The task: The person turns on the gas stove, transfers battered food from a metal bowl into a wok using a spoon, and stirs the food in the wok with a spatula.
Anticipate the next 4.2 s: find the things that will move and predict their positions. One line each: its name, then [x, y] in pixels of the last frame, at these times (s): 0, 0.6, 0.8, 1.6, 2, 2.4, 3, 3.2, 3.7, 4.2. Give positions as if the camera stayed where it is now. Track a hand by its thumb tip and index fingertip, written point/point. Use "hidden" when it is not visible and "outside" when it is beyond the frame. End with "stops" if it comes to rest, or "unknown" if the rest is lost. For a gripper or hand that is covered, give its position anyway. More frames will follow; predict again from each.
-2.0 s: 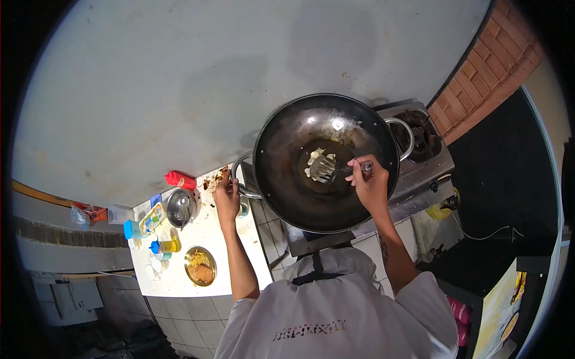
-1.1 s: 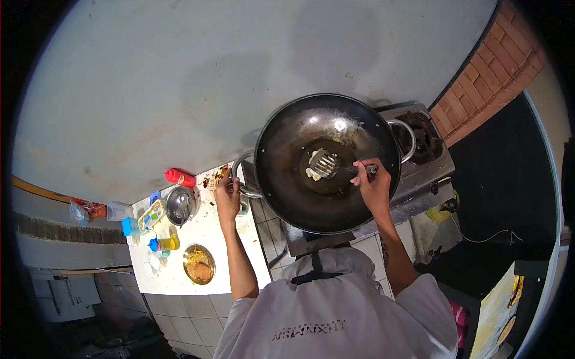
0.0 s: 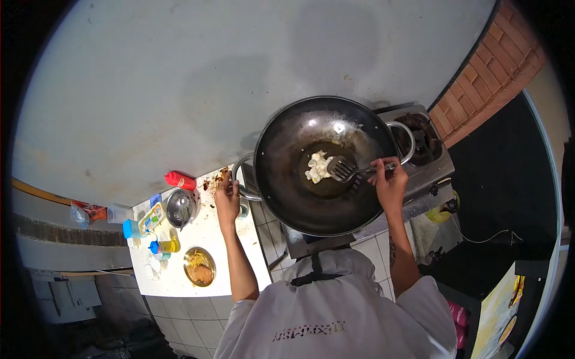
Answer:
slotted metal spatula: [356, 171] [364, 178] [359, 175] [359, 167] [351, 172] [362, 167] [368, 171] [365, 174] stops

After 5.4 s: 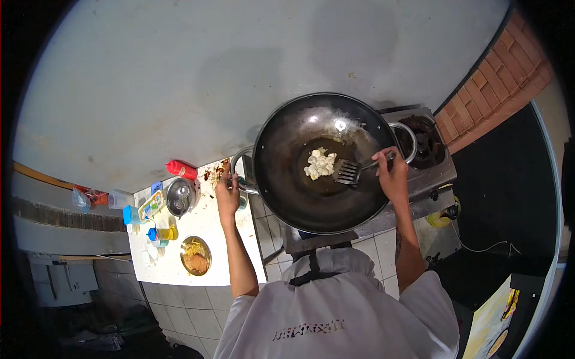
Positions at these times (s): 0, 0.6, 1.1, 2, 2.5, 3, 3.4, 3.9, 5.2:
slotted metal spatula: [362, 168] [364, 159] [365, 154] [361, 157] [353, 157] [354, 152] [343, 144] [348, 147] [352, 157]
right hand: [379, 154]/[380, 156] [381, 143]/[381, 146] [379, 137]/[378, 139] [381, 143]/[381, 145] [377, 142]/[375, 145] [375, 139]/[374, 141] [360, 140]/[359, 138] [363, 145]/[362, 142] [370, 149]/[370, 150]

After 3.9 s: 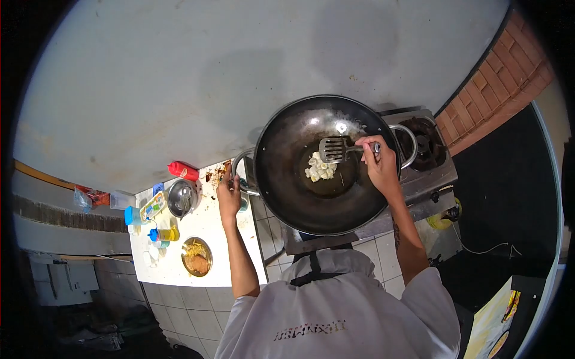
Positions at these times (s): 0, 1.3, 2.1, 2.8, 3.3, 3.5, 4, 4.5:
slotted metal spatula: [348, 149] [352, 159] [338, 161] [368, 161] [364, 163] [362, 163] [362, 160] [372, 161]
right hand: [363, 146]/[362, 144] [370, 151]/[370, 152] [355, 148]/[357, 150] [384, 141]/[386, 143] [381, 144]/[381, 146] [380, 143]/[379, 145] [379, 140]/[379, 142] [385, 143]/[387, 144]

